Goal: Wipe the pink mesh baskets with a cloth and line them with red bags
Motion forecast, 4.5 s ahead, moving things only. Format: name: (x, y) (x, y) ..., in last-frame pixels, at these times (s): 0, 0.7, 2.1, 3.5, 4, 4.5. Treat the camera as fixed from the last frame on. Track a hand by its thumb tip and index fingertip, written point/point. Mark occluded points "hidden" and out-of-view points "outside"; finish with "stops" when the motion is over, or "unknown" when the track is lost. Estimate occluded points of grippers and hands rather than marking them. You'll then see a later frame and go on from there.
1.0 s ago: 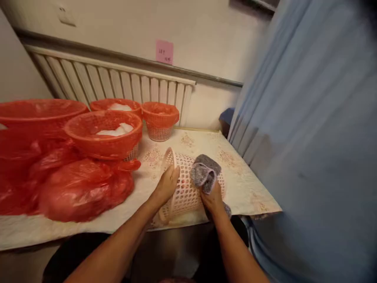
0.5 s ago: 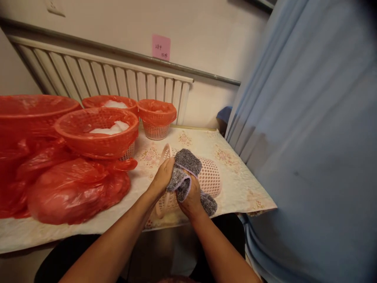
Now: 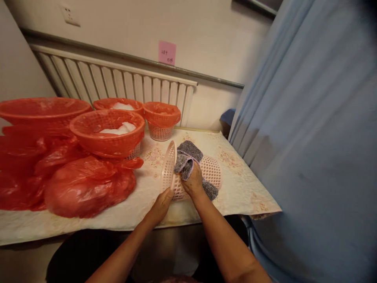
pink mesh basket: (190, 173) (190, 170) (188, 179) (196, 180) (195, 180) (180, 162)
gray cloth: (190, 164) (188, 166) (215, 191) hidden (217, 224) (224, 201)
left hand: (174, 188)/(180, 189) (173, 178)/(180, 181) (175, 204)/(179, 203) (172, 180)/(168, 184) (170, 180)/(167, 183) (177, 180)/(175, 183)
right hand: (181, 169)/(182, 160) (179, 176)/(180, 164) (219, 180)/(220, 177) unknown

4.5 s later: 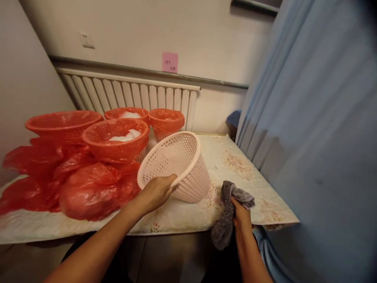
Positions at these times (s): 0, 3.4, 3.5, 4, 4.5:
pink mesh basket: (177, 167) (158, 193) stops
gray cloth: (229, 208) (216, 210) stops
red plastic bag: (28, 195) (3, 196) outside (134, 189) (160, 136)
left hand: (175, 185)/(175, 188) outside outside (83, 146)/(88, 128) (145, 177)/(142, 154)
right hand: (231, 196)/(234, 191) (174, 221)/(178, 190) (162, 217)/(175, 172) (180, 133)/(182, 130) (200, 126)/(200, 123)

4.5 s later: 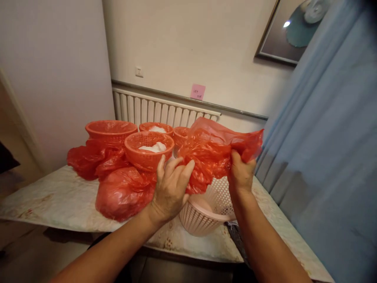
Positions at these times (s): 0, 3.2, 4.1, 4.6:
red plastic bag: (212, 156) (217, 205) (209, 184) (209, 184)
left hand: (189, 186)/(195, 166) (208, 166)/(205, 171) (189, 167)/(191, 168) (189, 157)/(184, 162)
right hand: (234, 150)/(233, 148) (255, 165)/(251, 163) (238, 165)/(236, 159) (237, 169)/(236, 172)

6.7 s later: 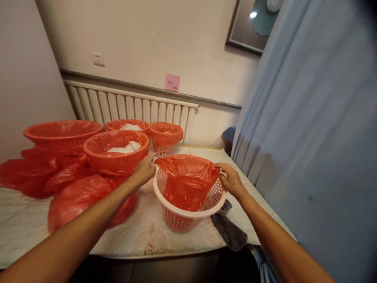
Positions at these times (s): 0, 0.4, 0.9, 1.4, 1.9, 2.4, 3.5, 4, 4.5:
red plastic bag: (187, 181) (189, 181) (194, 184) (192, 183) (189, 186) (187, 188) (188, 185) (185, 184) (179, 185)
right hand: (222, 175)/(215, 167) (218, 182)/(216, 186) (219, 212)/(219, 209) (217, 216)/(213, 206) (214, 220)/(207, 218) (214, 228)/(206, 226) (227, 199)/(225, 197) (219, 181)/(218, 180) (211, 194)/(209, 199)

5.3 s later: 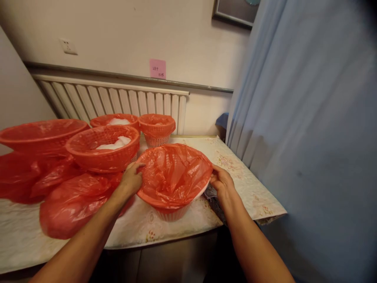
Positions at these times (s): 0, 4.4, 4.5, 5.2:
pink mesh basket: (173, 182) (181, 172) stops
right hand: (208, 165)/(209, 162) (171, 203)/(182, 205) (175, 200)/(184, 204) (175, 201)/(183, 205)

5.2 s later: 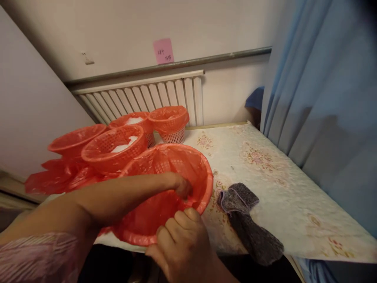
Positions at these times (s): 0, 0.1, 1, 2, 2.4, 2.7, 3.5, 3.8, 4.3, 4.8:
pink mesh basket: (162, 195) (161, 194) (153, 200) (152, 199) (148, 202) (156, 198) (142, 201) (156, 198) stops
red plastic bag: (162, 195) (161, 194) (155, 191) (154, 191) (149, 194) (157, 190) (143, 195) (156, 191) stops
right hand: (148, 244)/(164, 248) (149, 244)/(165, 249) (184, 223)/(183, 214) (178, 221)/(183, 223) (178, 221)/(183, 224) (180, 222)/(184, 225) (176, 218)/(179, 228) (170, 231)/(177, 236) (161, 231)/(169, 233) (157, 235)/(166, 233)

